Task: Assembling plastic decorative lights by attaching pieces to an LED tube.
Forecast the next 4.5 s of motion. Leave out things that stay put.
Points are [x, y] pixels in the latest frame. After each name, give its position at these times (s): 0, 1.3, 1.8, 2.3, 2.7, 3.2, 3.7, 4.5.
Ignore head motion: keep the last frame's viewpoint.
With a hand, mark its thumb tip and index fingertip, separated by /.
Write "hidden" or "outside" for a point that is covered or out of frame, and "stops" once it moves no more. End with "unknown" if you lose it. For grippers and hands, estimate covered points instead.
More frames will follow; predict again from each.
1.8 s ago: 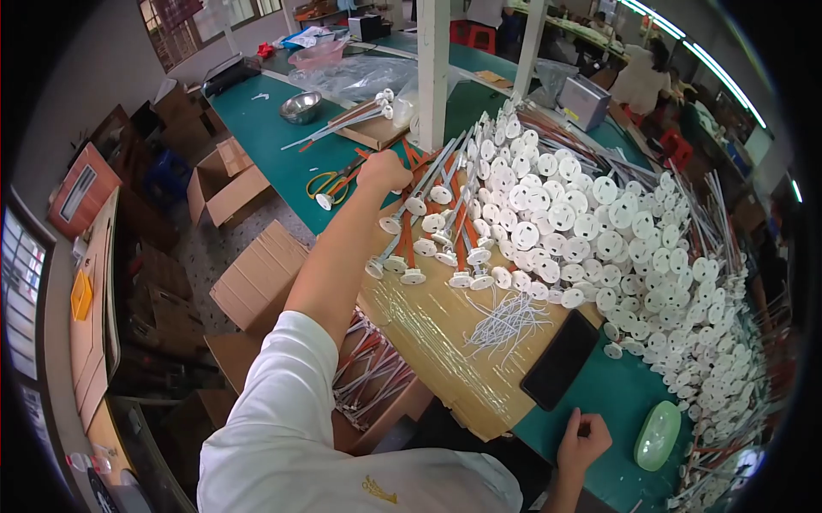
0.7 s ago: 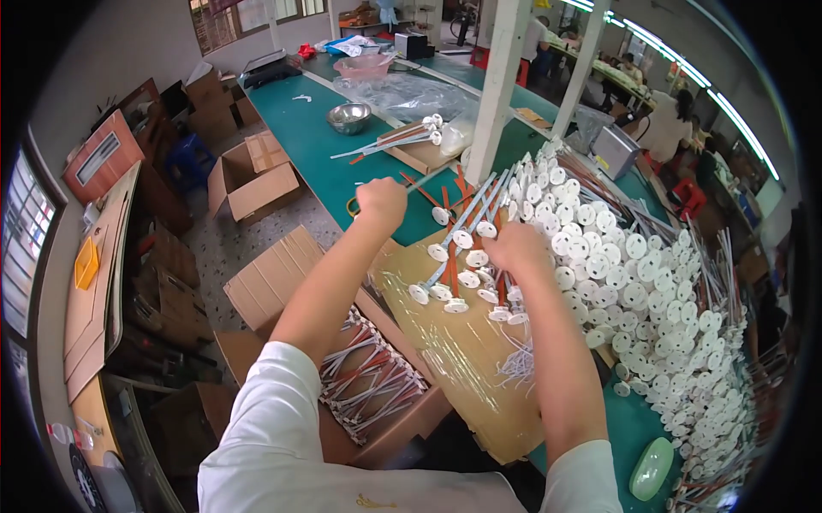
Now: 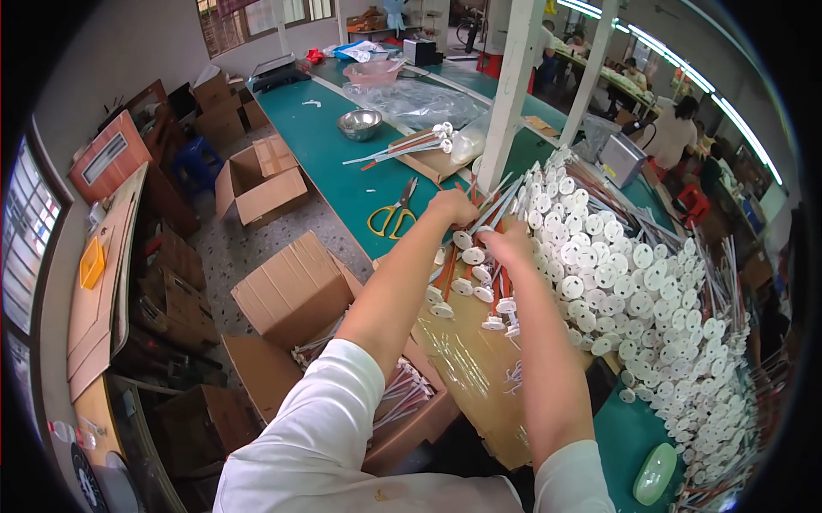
bundle of LED strips with white round bases: [473, 250] [466, 286] [454, 277] [502, 185] [487, 193] [495, 219] [493, 226] [466, 236]
left hand: [473, 216]/[461, 224] [476, 255]/[479, 261] [474, 241]/[469, 249] [528, 199]/[506, 167] [514, 211]/[493, 173] [527, 251]/[527, 202] [538, 227]/[531, 196] [501, 262]/[491, 229]
right hand: [479, 235]/[512, 230] [485, 265]/[499, 264] [472, 240]/[483, 243] [522, 204]/[545, 177] [500, 205]/[556, 170] [485, 184]/[506, 154] [569, 143]/[545, 127] [482, 296]/[485, 263]

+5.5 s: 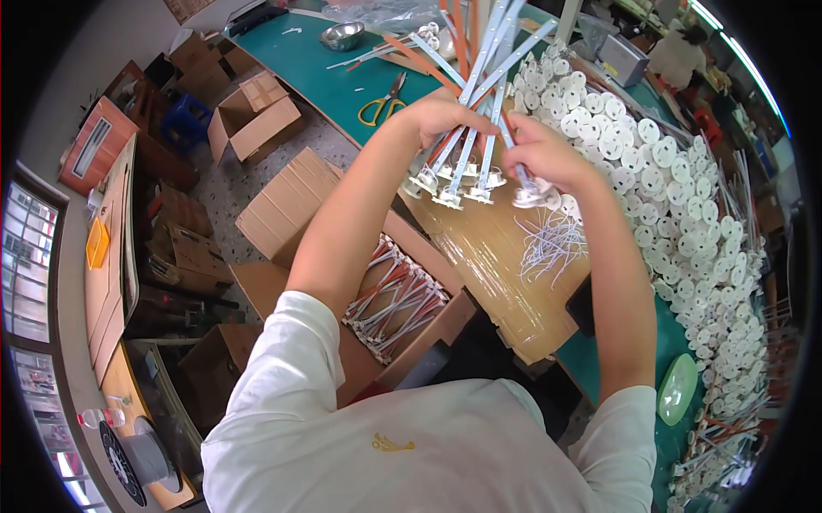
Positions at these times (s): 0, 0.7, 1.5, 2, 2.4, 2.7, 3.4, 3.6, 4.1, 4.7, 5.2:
bundle of LED strips with white round bases: [473, 115] [714, 208] [686, 352] [666, 314] [701, 358] [683, 348] [661, 365] [658, 363] [675, 366] [682, 365] [659, 338]
small bunch of LED strips with white round bases: hidden [434, 148] [563, 201] [626, 269] [625, 262] [632, 277] [656, 318] [655, 322] [652, 325] [651, 308] [644, 313]
left hand: [494, 133]/[490, 124] [441, 189]/[461, 150] [591, 230]/[582, 208] [646, 301]/[640, 278] [646, 293]/[640, 270] [651, 301]/[646, 282] [671, 341]/[668, 326] [656, 356]/[665, 339] [653, 356]/[658, 345] [661, 329]/[662, 322] [653, 334]/[663, 326]
right hand: [511, 163]/[498, 140] [720, 229]/[722, 214] [661, 327]/[663, 325] [634, 313]/[640, 314] [689, 334]/[693, 332] [657, 327]/[665, 323] [633, 362]/[654, 349] [631, 364]/[647, 349] [660, 349]/[666, 343] [683, 347]/[677, 345] [646, 332]/[651, 325]

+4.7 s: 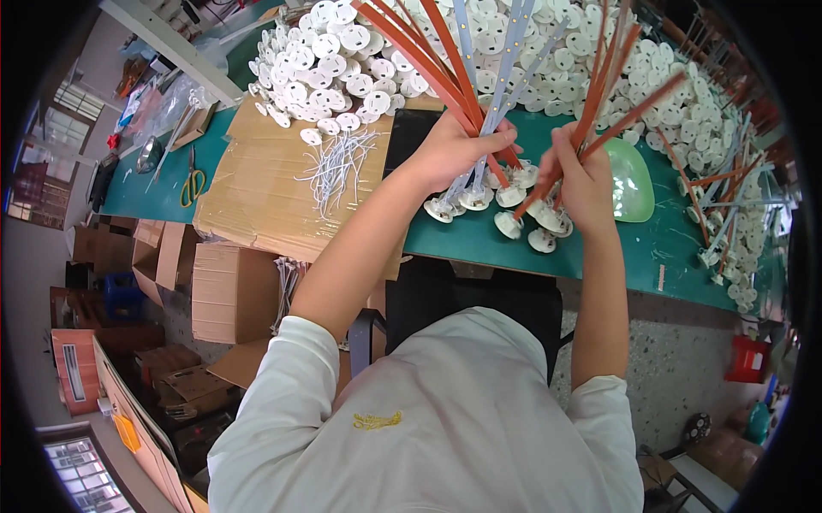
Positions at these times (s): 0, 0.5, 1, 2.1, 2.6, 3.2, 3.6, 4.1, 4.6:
bundle of LED strips with white round bases: [575, 151] [528, 149] [574, 112] [587, 116] [586, 129] [575, 138] [583, 153] [569, 152] [579, 160]
small bunch of LED strips with white round bases: [478, 131] [472, 142] [442, 145] [211, 160] [238, 154] [237, 141] [205, 142] [207, 142] [241, 166]
left hand: [510, 138]/[508, 131] [505, 150]/[514, 134] [492, 154]/[486, 156] [218, 140]/[216, 149] [253, 138]/[253, 139] [246, 131]/[243, 136] [197, 116]/[193, 122] [205, 112]/[196, 112] [252, 117]/[232, 121]
right hand: [554, 133]/[548, 136] [502, 155]/[508, 145] [593, 127]/[593, 116] [541, 119]/[548, 117] [552, 136]/[557, 132] [539, 150]/[544, 145] [544, 159]/[549, 154] [530, 165]/[533, 159] [527, 180]/[536, 166]

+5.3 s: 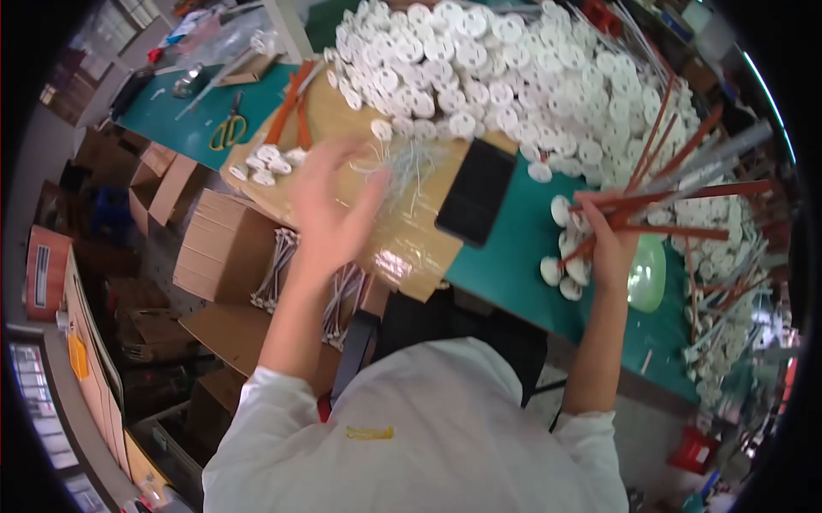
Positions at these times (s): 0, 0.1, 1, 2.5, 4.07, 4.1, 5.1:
bundle of LED strips with white round bases: [629, 208] [631, 207] [602, 195] [639, 206] [291, 190] [300, 187] [550, 257]
white twist tie: hidden hidden hidden hidden [422, 181] [421, 184] [535, 289]
left hand: [378, 175]/[361, 150] [499, 202]/[487, 144] [676, 180]/[675, 154] [627, 239]/[632, 212] [274, 185]/[308, 178] [286, 183]/[321, 171] [559, 275]/[559, 268]
right hand: [591, 204]/[596, 191] [604, 194]/[619, 179] [597, 120]/[597, 72] [686, 143]/[677, 152] [424, 164]/[429, 161] [425, 168]/[429, 165] [548, 311]/[565, 305]

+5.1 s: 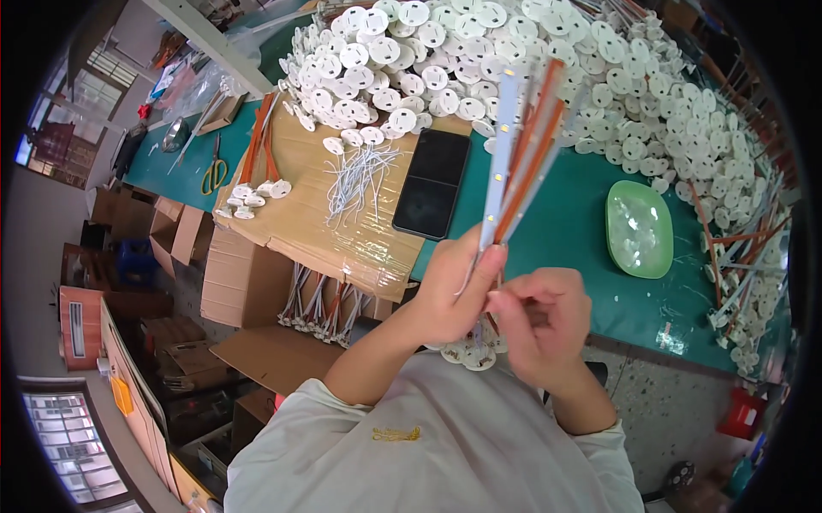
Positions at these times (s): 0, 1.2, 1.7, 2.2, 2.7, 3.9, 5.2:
bundle of LED strips with white round bases: [495, 237] [503, 274] [488, 254] [500, 278] [508, 270] [515, 276] [399, 323]
white twist tie: [478, 276] [503, 295] [490, 274] [500, 293] [523, 288] [527, 298] hidden
left hand: [505, 256]/[511, 247] [491, 284]/[516, 296] [480, 255]/[499, 272] [496, 272]/[518, 278] [503, 266]/[518, 277] [515, 279]/[510, 287] [381, 320]/[419, 308]
right hand: [499, 297]/[515, 288] [518, 285]/[516, 286] [493, 309]/[492, 300] [497, 308]/[509, 314] [539, 305]/[549, 296] [518, 300]/[514, 302] [440, 291]/[489, 230]

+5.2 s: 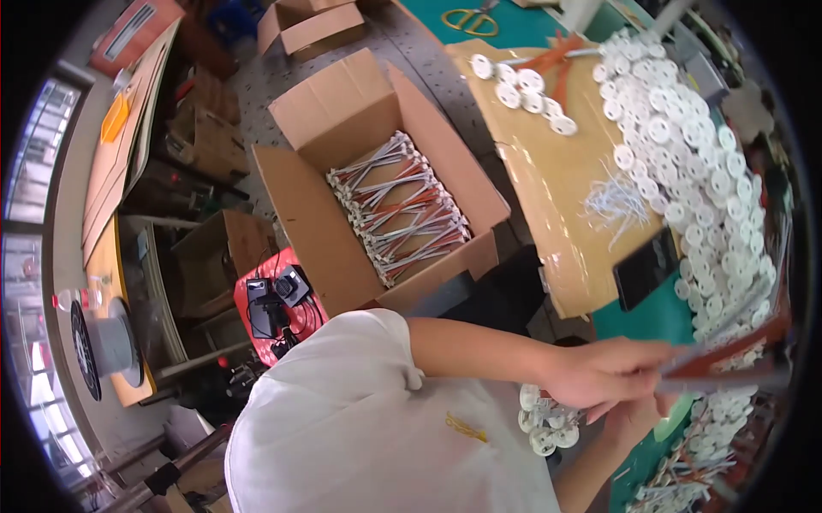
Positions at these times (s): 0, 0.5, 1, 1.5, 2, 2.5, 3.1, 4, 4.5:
bundle of LED strips with white round bases: [649, 382] [291, 165] [415, 248] [418, 258] [415, 259] [417, 266] [419, 271] [416, 264] [411, 244]
left hand: [656, 378]/[662, 384] [280, 146]/[292, 147] [428, 243]/[423, 243] [415, 262]/[413, 255] [405, 264]/[405, 258] [410, 268]/[409, 264] [415, 273]/[414, 273] [402, 287]/[394, 267] [403, 259]/[398, 245]
right hand: [649, 369]/[671, 350] [544, 201]/[556, 194] [569, 241]/[609, 223] [535, 204]/[574, 201] [537, 201]/[574, 202] [565, 229]/[614, 200] [593, 292]/[625, 246] [549, 214]/[586, 207] [527, 206]/[551, 198]

